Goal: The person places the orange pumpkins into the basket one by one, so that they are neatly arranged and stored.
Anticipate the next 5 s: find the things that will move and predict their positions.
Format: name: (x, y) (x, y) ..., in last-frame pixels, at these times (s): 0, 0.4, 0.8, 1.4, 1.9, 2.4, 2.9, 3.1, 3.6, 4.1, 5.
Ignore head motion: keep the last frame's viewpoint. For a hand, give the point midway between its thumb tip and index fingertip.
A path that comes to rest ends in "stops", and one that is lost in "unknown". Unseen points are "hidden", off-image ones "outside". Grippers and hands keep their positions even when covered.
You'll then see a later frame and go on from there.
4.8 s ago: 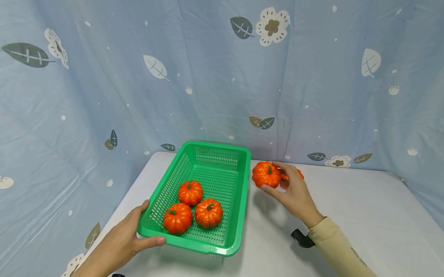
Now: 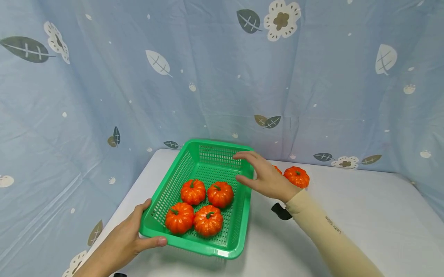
small orange pumpkin: (297, 178) (297, 178) (296, 179) (296, 179) (297, 179) (300, 173) (285, 166) (276, 160) (252, 150) (228, 148) (217, 148)
right hand: (233, 170) (282, 168) (293, 177) (296, 177) (297, 179) (301, 173) (285, 165) (276, 160) (251, 149) (226, 146) (214, 147)

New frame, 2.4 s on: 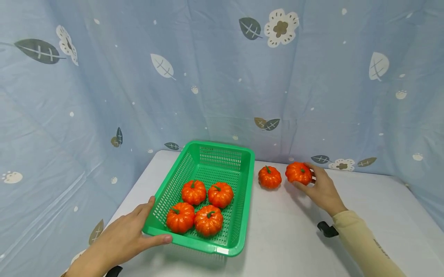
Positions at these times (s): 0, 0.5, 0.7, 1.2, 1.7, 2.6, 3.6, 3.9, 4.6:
small orange pumpkin: (298, 174) (284, 166) (275, 161) (252, 150) (229, 149) (218, 148) (207, 163) (209, 166) (208, 171)
right hand: (299, 174) (284, 166) (275, 161) (251, 150) (227, 148) (215, 148) (204, 162) (205, 165) (205, 170)

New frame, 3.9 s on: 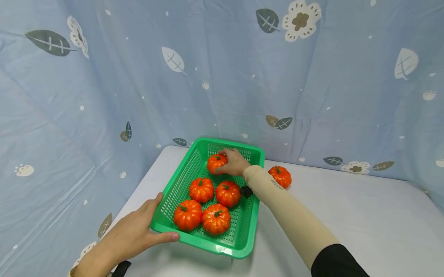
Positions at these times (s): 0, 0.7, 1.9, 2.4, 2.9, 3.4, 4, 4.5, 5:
small orange pumpkin: (218, 164) (217, 169) (216, 172) stops
right hand: (214, 163) (214, 168) (210, 168) (222, 159) (262, 166) (293, 173) (286, 177) (281, 175) (279, 169)

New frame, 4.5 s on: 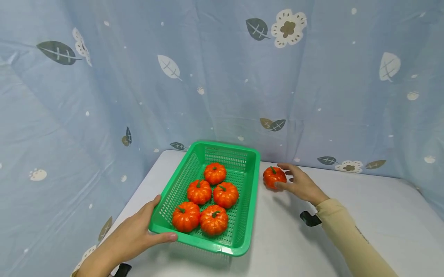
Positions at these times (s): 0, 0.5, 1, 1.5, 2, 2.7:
small orange pumpkin: (274, 178) (274, 178) (274, 177) (279, 171) (265, 154) (236, 163)
right hand: (276, 175) (274, 169) (272, 173) (276, 168) (262, 150) (233, 161)

